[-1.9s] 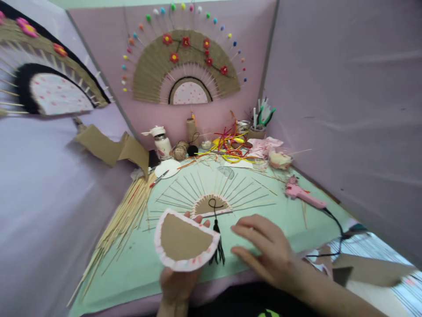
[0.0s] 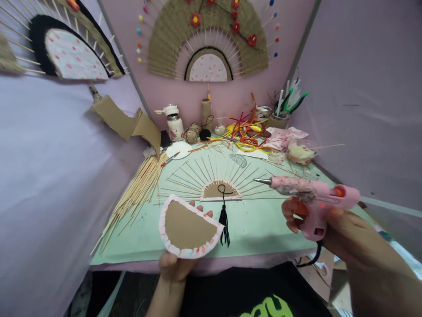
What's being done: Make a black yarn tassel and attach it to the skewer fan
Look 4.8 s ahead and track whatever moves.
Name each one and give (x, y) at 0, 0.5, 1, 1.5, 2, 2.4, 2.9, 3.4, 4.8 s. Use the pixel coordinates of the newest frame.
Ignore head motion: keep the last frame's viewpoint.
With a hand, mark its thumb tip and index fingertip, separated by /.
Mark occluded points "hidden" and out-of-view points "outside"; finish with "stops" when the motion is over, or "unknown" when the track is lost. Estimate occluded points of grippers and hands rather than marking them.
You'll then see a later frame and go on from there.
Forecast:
fabric-covered cardboard semicircle: (189, 228) (183, 219) (179, 219) (174, 221) stops
pink hot glue gun: (315, 197) (284, 188) (320, 178) (323, 178) (322, 180) (320, 180) (317, 180) (313, 180) (310, 182)
left hand: (169, 251)/(180, 204) (173, 228)/(178, 205) (185, 228)/(173, 208) (223, 193)/(225, 193) (221, 191)/(221, 193) (218, 189)/(217, 191) (228, 213)/(229, 207) (228, 214)/(226, 206) (225, 205)/(224, 193)
right hand: (326, 202)/(287, 201) (283, 194)/(273, 198) (312, 184)/(303, 187) (314, 183)/(305, 188) (314, 184)/(304, 188) (313, 185)/(304, 189) (311, 184)/(301, 189) (307, 186)/(300, 190) (304, 187)/(295, 193)

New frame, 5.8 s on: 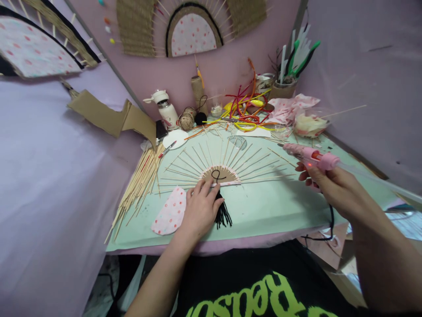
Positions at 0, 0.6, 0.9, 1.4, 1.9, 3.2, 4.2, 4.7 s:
fabric-covered cardboard semicircle: (171, 212) (178, 206) (178, 208) (150, 210) (172, 217) (174, 229) (178, 235) (177, 236)
pink hot glue gun: (313, 158) (312, 159) (310, 159) (292, 173) (247, 199) (211, 213) (206, 203) (211, 194)
left hand: (221, 197)/(220, 185) (184, 210)/(174, 192) (182, 218)/(173, 196) (136, 231)/(142, 184) (156, 236)/(180, 190) (169, 243)/(186, 205) (175, 254)/(190, 209) (173, 256)/(189, 207)
right hand: (305, 164)/(298, 172) (305, 165)/(297, 171) (301, 165)/(294, 171) (290, 181)/(272, 182) (243, 212)/(231, 209) (210, 222)/(219, 237) (202, 213)/(221, 228) (208, 204)/(226, 218)

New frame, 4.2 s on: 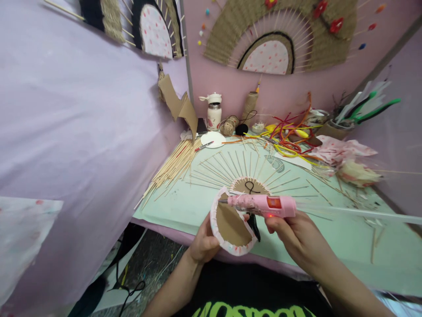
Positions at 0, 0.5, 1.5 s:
pink hot glue gun: (264, 205) (267, 199) (271, 199)
right hand: (264, 213)/(274, 235) (267, 207)/(277, 228) (270, 206)/(272, 223)

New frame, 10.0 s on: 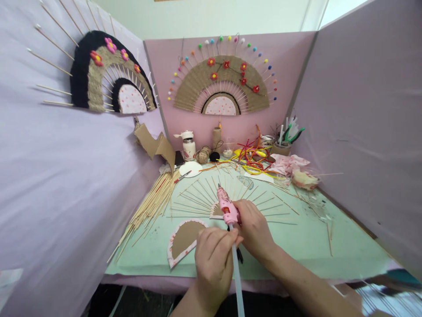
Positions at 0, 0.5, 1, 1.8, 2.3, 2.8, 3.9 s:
fabric-covered cardboard semicircle: (185, 240) (185, 240) (189, 238) (190, 238) (210, 221) (210, 228) (204, 237)
pink hot glue gun: (228, 208) (227, 209) (243, 205) (249, 217) (255, 216) (256, 214) (256, 212)
left hand: (234, 239)/(241, 232) (233, 234)/(239, 230) (177, 230)/(174, 219) (191, 230)/(190, 228) (192, 217)/(211, 207) (190, 220)/(215, 208) (197, 228)/(209, 216)
right hand: (239, 217)/(230, 212) (235, 218)/(229, 213) (237, 212)/(229, 198) (241, 226)/(236, 222) (245, 221)/(244, 227) (247, 220)/(244, 223) (246, 220)/(241, 217)

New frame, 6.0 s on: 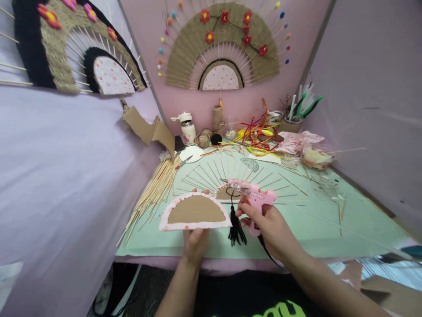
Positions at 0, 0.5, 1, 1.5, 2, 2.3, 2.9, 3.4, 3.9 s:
fabric-covered cardboard semicircle: (195, 211) (214, 228) (222, 236) (223, 234) (221, 234) (221, 233) (219, 231) stops
pink hot glue gun: (255, 196) (253, 220) (254, 224) (253, 218) (253, 210) (255, 210) (258, 208) stops
left hand: (195, 223)/(196, 198) (209, 242)/(215, 202) (222, 249)/(230, 210) (222, 250)/(229, 211) (220, 250)/(231, 214) (220, 251)/(231, 216) (213, 246)/(227, 215) (212, 246)/(224, 215) (209, 245)/(218, 214)
right hand: (242, 203)/(239, 204) (249, 229)/(239, 237) (251, 232)/(240, 236) (249, 228)/(251, 244) (251, 218)/(246, 232) (251, 217)/(251, 233) (255, 214)/(246, 226) (258, 211)/(262, 231) (257, 210)/(265, 231)

